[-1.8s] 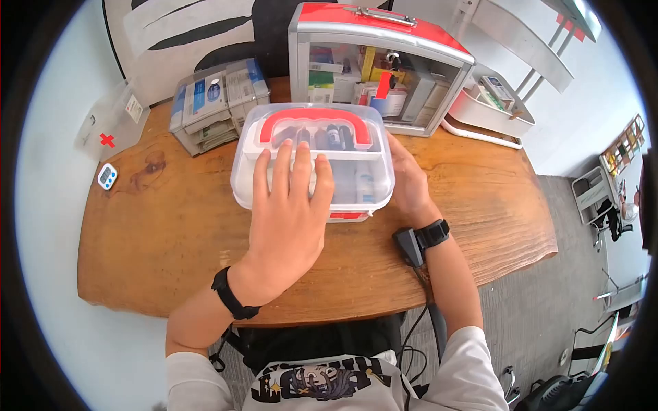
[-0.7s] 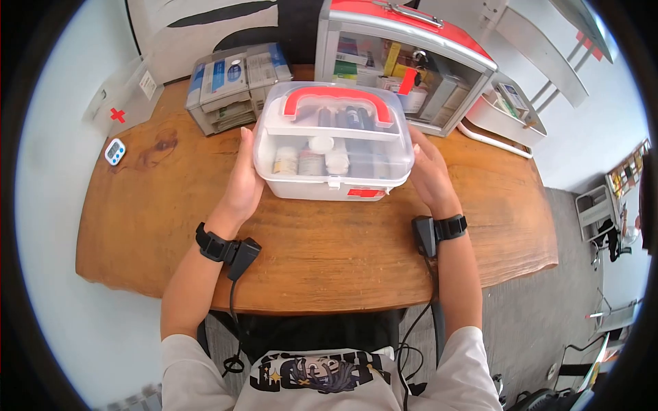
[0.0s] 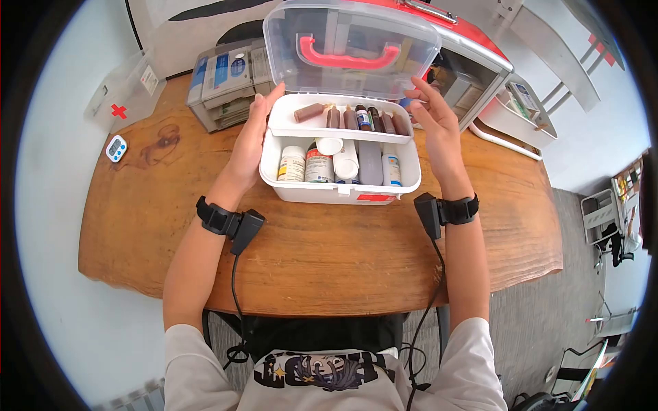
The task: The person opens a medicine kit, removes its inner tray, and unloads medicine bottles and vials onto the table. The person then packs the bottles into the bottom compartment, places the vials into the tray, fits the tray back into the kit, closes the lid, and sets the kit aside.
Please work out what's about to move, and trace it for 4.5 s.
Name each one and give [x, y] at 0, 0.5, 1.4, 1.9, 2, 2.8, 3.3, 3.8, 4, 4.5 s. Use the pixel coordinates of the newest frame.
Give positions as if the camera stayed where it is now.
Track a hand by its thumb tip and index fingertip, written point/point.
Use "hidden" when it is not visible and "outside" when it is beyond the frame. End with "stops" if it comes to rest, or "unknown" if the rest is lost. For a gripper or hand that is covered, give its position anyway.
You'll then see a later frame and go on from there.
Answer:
small brown dropper vial: [333, 118] [333, 118] [238, 131] [219, 143] [221, 144] [229, 154] [235, 160] stops
small brown dropper vial: [400, 124] [396, 122] [433, 147] stops
small brown dropper vial: [308, 112] [308, 112] [308, 112] [308, 112] [308, 112] [318, 112] [218, 104] [197, 147] stops
small brown dropper vial: [389, 123] [389, 123] [389, 123] [389, 123] [389, 123] [374, 120] [464, 131] [462, 153] stops
left hand: [255, 96]/[287, 90] [306, 117]/[304, 107] [237, 142]/[238, 127] [222, 150]/[219, 140] [223, 151]/[219, 138] [318, 119]/[308, 109] [216, 112]/[217, 98] [202, 156]/[196, 146] [198, 158]/[193, 147] [280, 136]/[279, 125]
right hand: [414, 99]/[411, 81] [393, 123]/[400, 118] [436, 140]/[437, 140] [437, 149]/[444, 133] [442, 146]/[449, 128] [374, 122]/[375, 109] [468, 128]/[467, 128] [458, 160]/[465, 148] [472, 152]/[483, 137] [404, 144]/[410, 137]

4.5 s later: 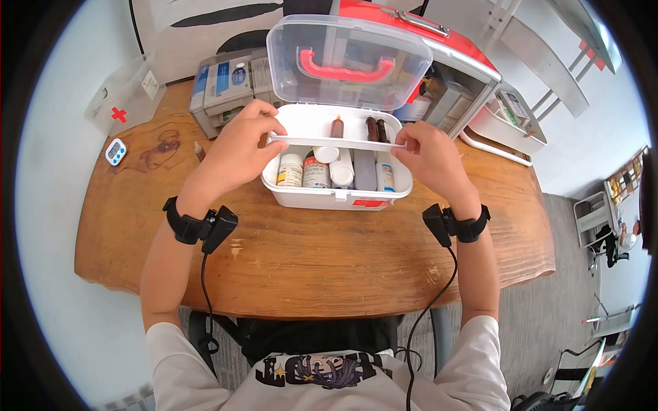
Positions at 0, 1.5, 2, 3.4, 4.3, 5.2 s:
white inner tray: [337, 127] [336, 257] stops
small brown dropper vial: [235, 167] [235, 167] [238, 174] [227, 152] stops
small brown dropper vial: [337, 128] [337, 128] [337, 128] [335, 251] [183, 168] [189, 173]
dark glass vial with blue label: [371, 129] [371, 129] [371, 129] [371, 129] [371, 129] [352, 249]
dark glass vial with green label: [382, 132] [382, 132] [382, 132] [365, 244] [438, 173] [438, 175]
left hand: [281, 143]/[280, 133] [278, 285]/[277, 278] [236, 176]/[243, 170] [336, 256]/[321, 236] [187, 169]/[180, 162] [266, 214]/[254, 216]
right hand: [397, 152]/[403, 145] [396, 277]/[400, 270] [417, 197]/[421, 200] [367, 255]/[380, 246] [432, 182]/[441, 180] [360, 253]/[356, 237]

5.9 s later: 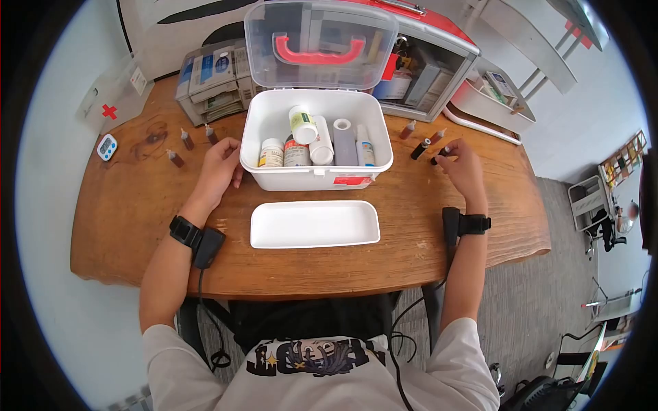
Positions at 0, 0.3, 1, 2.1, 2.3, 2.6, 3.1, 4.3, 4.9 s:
white bottle with green label: [302, 124] [302, 124] [303, 130] [463, 161] stops
white digital thermometer: [321, 142] [321, 142] [321, 142] [321, 142] [321, 142] [328, 148] [176, 142] hidden hidden
grey oblong device: [344, 143] [344, 143] [344, 143] [344, 143] [344, 143] [344, 143] [344, 143] [439, 97] [473, 193]
left hand: [242, 148]/[247, 151] [243, 147]/[246, 154] [243, 148]/[249, 155] [300, 108]/[307, 101] [317, 130]/[332, 128] [314, 135]/[325, 135] [183, 142]/[184, 123] [199, 153]/[192, 157] [223, 144]/[216, 149]
right hand: [441, 158]/[450, 149] [445, 159]/[456, 152] [281, 133]/[306, 122] [476, 157]/[496, 132] [469, 157]/[483, 134] [459, 154]/[466, 134] [369, 134]/[360, 121] [447, 115]/[449, 100] [482, 205]/[483, 187]

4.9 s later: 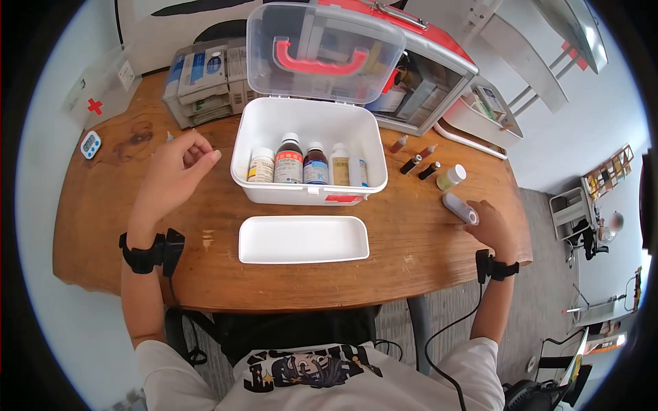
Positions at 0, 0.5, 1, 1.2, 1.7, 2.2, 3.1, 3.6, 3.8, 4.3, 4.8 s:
small white spray bottle: [358, 169] [358, 169] [352, 169] [350, 162] [432, 146] [408, 171] [403, 173] stops
brown bottle with red and white label: [288, 161] [288, 161] [288, 170] [288, 168] [291, 164] [264, 96] [177, 157] stops
round white pill bottle with yellow label: [261, 165] [261, 165] [261, 165] [261, 165] [261, 165] [261, 165] [261, 165] [267, 169] [265, 170] [287, 158] [176, 139]
flat white bottle with tan label: [339, 167] [339, 167] [339, 167] [339, 167] [339, 167] [339, 167] [339, 167] [345, 175] [344, 176] [342, 175] [447, 134]
left hand: [214, 154]/[206, 158] [293, 139]/[300, 127] [297, 150]/[296, 149] [298, 149]/[295, 148] [304, 152]/[291, 146] [243, 80]/[246, 59] [192, 105]/[190, 83] [279, 146]/[274, 143] [281, 167]/[273, 156] [291, 164]/[285, 145] [162, 149]/[166, 115]
right hand: [468, 221]/[470, 204] [360, 134]/[339, 124] [354, 148]/[349, 144] [345, 153]/[340, 141] [446, 128]/[448, 115] [416, 164]/[415, 147] [346, 153]/[336, 139] [345, 167]/[331, 157] [351, 173]/[334, 162] [349, 176]/[336, 160] [471, 141]/[473, 123]

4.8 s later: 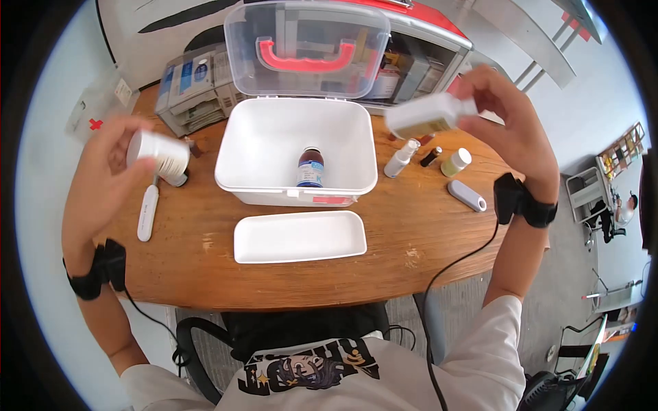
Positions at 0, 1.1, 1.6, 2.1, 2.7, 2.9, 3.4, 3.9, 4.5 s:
round white pill bottle with yellow label: [158, 153] [178, 200] stops
flat white bottle with tan label: [427, 115] [421, 182] [421, 182] [421, 182] hidden hidden hidden hidden hidden
brown bottle with blue label: [311, 169] [328, 171] [316, 167] [319, 96] [422, 191] [423, 191] [420, 192] [354, 126] [341, 168]
left hand: [146, 163]/[146, 132] [260, 196]/[261, 149] [274, 198]/[261, 168] [270, 202]/[258, 154] [231, 152]/[229, 127] [222, 150]/[228, 127] unknown
right hand: [462, 120]/[462, 99] [336, 153]/[341, 141] [302, 162]/[306, 158] [368, 92]/[352, 58] [434, 193]/[432, 179] [438, 193]/[439, 172] [427, 197]/[433, 176] [367, 109]/[374, 83] [377, 127]/[380, 113]

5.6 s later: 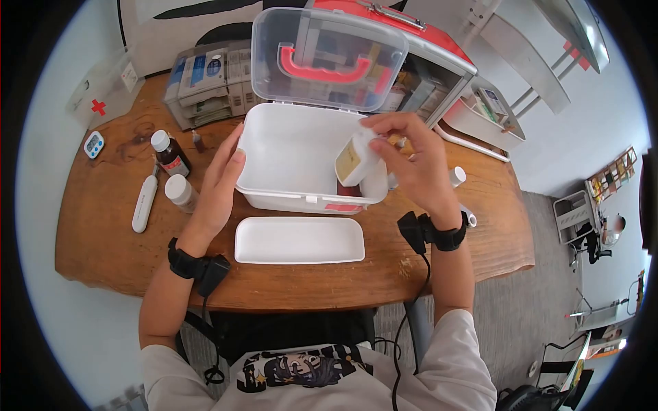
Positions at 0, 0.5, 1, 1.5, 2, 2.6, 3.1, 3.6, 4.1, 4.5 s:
small white spray bottle: [401, 175] [401, 175] [406, 156] [288, 160] [297, 174] stops
round white pill bottle with yellow label: [182, 193] [182, 193] [182, 193] [182, 193] [182, 193] [196, 191] [209, 183] [275, 178] [271, 173] [280, 176]
flat white bottle with tan label: [356, 158] [315, 172] stops
right hand: [379, 138]/[381, 125] [388, 136]/[385, 126] [412, 152]/[417, 144] [314, 140]/[308, 128] [331, 122]/[312, 116] [417, 146]/[412, 140] [402, 160]/[398, 156] [396, 165]/[392, 162] stops

